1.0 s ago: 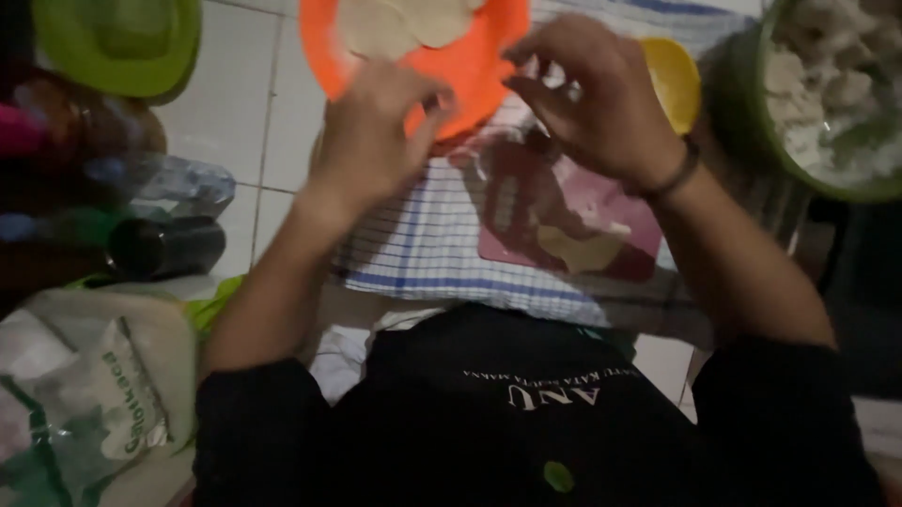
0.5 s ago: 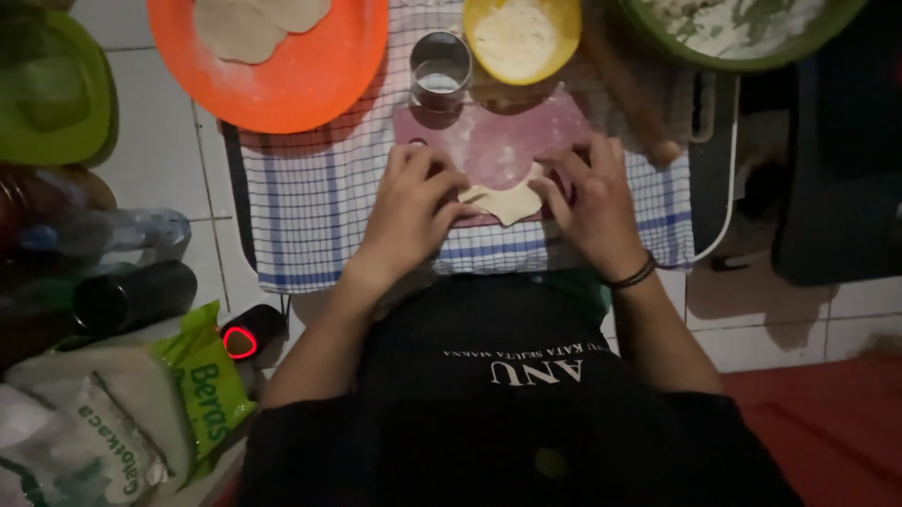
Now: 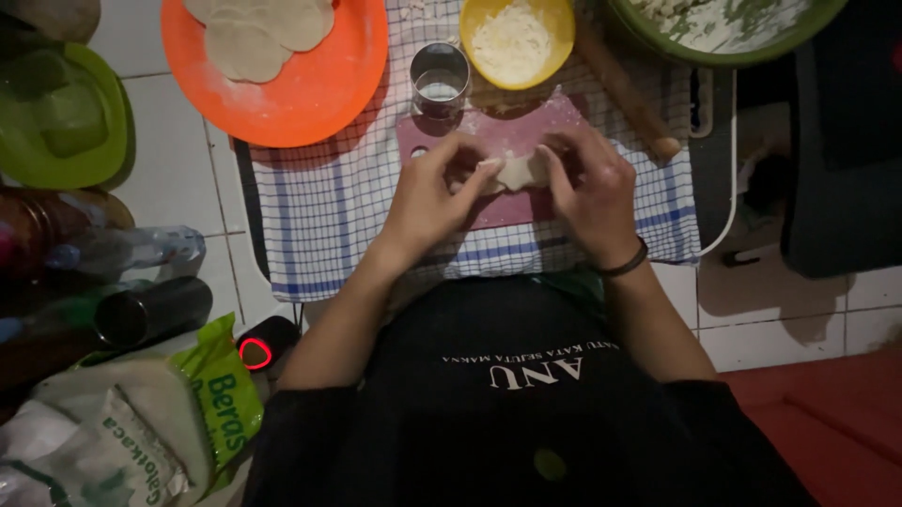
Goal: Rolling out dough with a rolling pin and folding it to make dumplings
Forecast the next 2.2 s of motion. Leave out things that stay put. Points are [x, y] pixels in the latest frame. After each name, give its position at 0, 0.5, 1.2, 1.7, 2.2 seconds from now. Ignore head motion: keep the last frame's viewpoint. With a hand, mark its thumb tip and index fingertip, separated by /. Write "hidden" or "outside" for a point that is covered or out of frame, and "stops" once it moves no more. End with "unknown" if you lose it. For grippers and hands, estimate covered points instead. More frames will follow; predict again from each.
left hand: [500, 172]/[491, 156] [494, 157]/[493, 137] [504, 178]/[507, 153] [498, 176]/[488, 173] [511, 188]/[502, 173]
right hand: [536, 150]/[544, 140] [511, 168]/[508, 154] [511, 174]/[518, 161] [508, 183]/[498, 172] [508, 186]/[499, 182]

